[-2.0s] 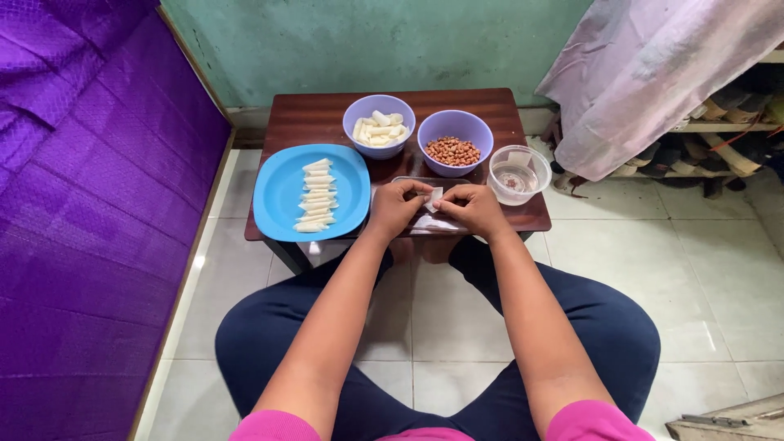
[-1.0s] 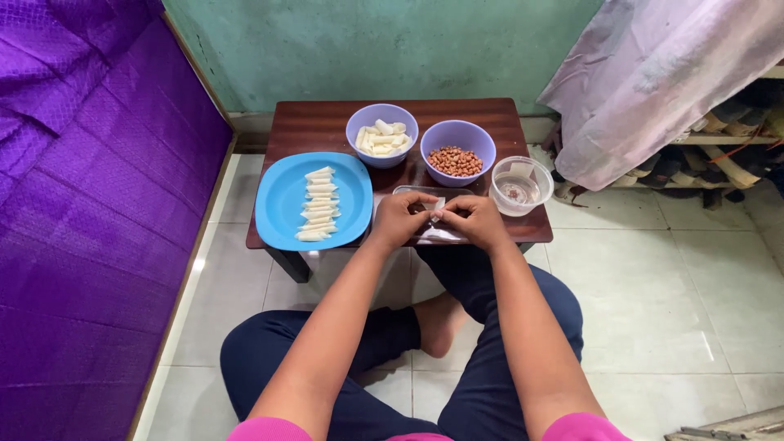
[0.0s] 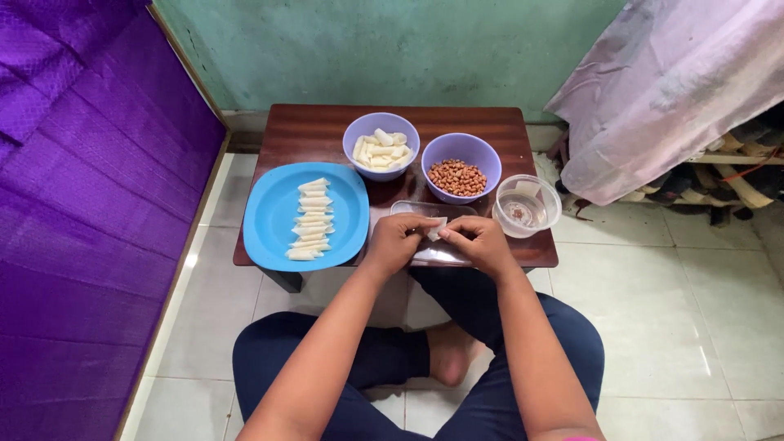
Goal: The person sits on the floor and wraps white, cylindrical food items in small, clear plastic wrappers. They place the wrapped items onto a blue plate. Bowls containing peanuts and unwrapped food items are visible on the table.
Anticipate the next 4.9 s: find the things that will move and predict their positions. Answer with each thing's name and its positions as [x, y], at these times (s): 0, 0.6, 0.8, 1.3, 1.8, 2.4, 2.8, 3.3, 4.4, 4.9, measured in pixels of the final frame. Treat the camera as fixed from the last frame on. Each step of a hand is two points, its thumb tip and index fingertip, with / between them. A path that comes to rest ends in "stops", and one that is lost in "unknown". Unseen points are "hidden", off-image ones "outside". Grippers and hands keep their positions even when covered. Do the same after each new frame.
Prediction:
left hand: [426, 234]/[438, 225] [431, 234]/[436, 221] [434, 234]/[437, 216] [435, 229]/[441, 218] [427, 223]/[436, 214] [424, 217]/[438, 204] [428, 220]/[436, 204] [430, 224]/[430, 212] [430, 213]/[433, 222] [430, 221]/[429, 213]
right hand: [444, 236]/[444, 241] [444, 237]/[444, 240] [443, 241]/[444, 240] [446, 238]/[445, 235] [443, 238]/[445, 234] [446, 239]/[446, 232] [449, 235]/[449, 224] [452, 233]/[454, 226] [452, 233]/[449, 216] [447, 235]/[444, 217]

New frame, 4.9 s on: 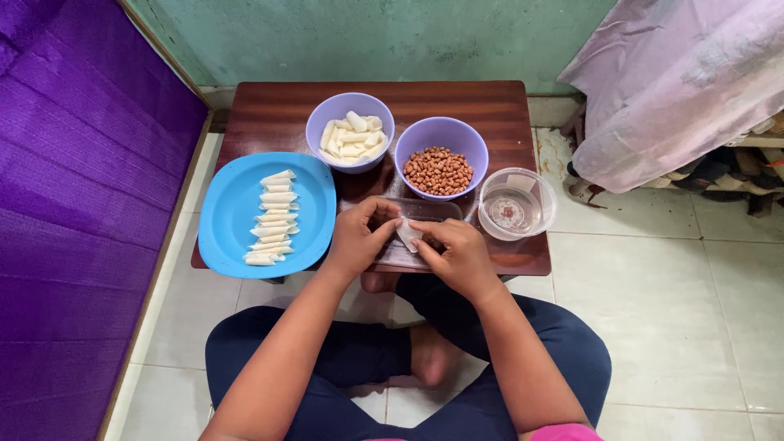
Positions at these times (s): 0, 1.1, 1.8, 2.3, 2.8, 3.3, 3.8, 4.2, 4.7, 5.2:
left hand: [401, 225]/[399, 215] [404, 234]/[408, 224] [411, 244]/[409, 227] [405, 235]/[407, 230] [408, 230]/[410, 217] [400, 231]/[393, 228] [400, 240]/[403, 227] stops
right hand: [417, 243]/[412, 224] [404, 240]/[412, 223] [409, 242]/[424, 237] [418, 245]/[418, 221] [419, 233]/[421, 229] stops

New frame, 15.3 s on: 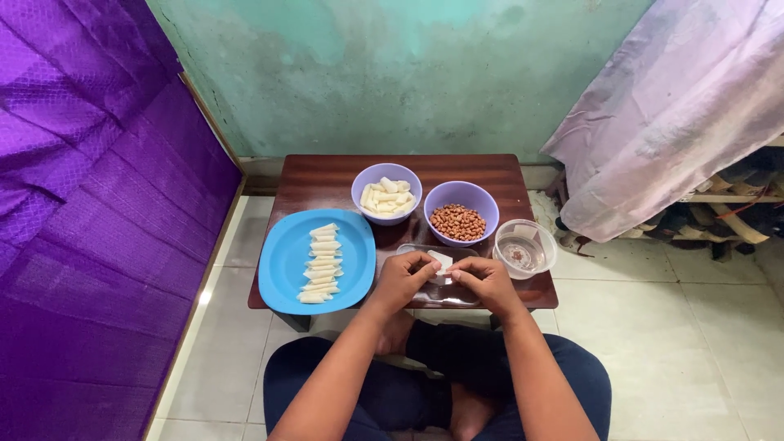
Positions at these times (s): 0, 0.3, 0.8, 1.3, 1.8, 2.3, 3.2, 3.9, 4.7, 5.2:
small translucent plastic wrapper: [440, 262] [442, 262] [444, 267] [441, 271] [439, 274] [440, 273] [438, 279] stops

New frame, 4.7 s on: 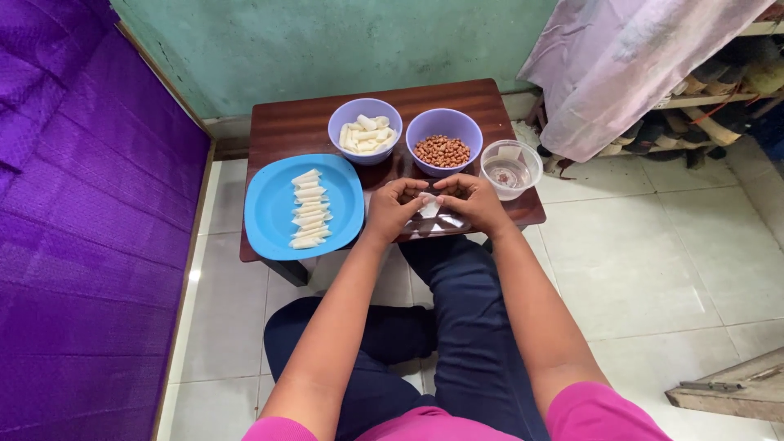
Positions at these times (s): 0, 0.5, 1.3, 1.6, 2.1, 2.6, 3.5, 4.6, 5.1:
small translucent plastic wrapper: [429, 206] [430, 206] [431, 204] [432, 200] [428, 189] [432, 187] [432, 193] stops

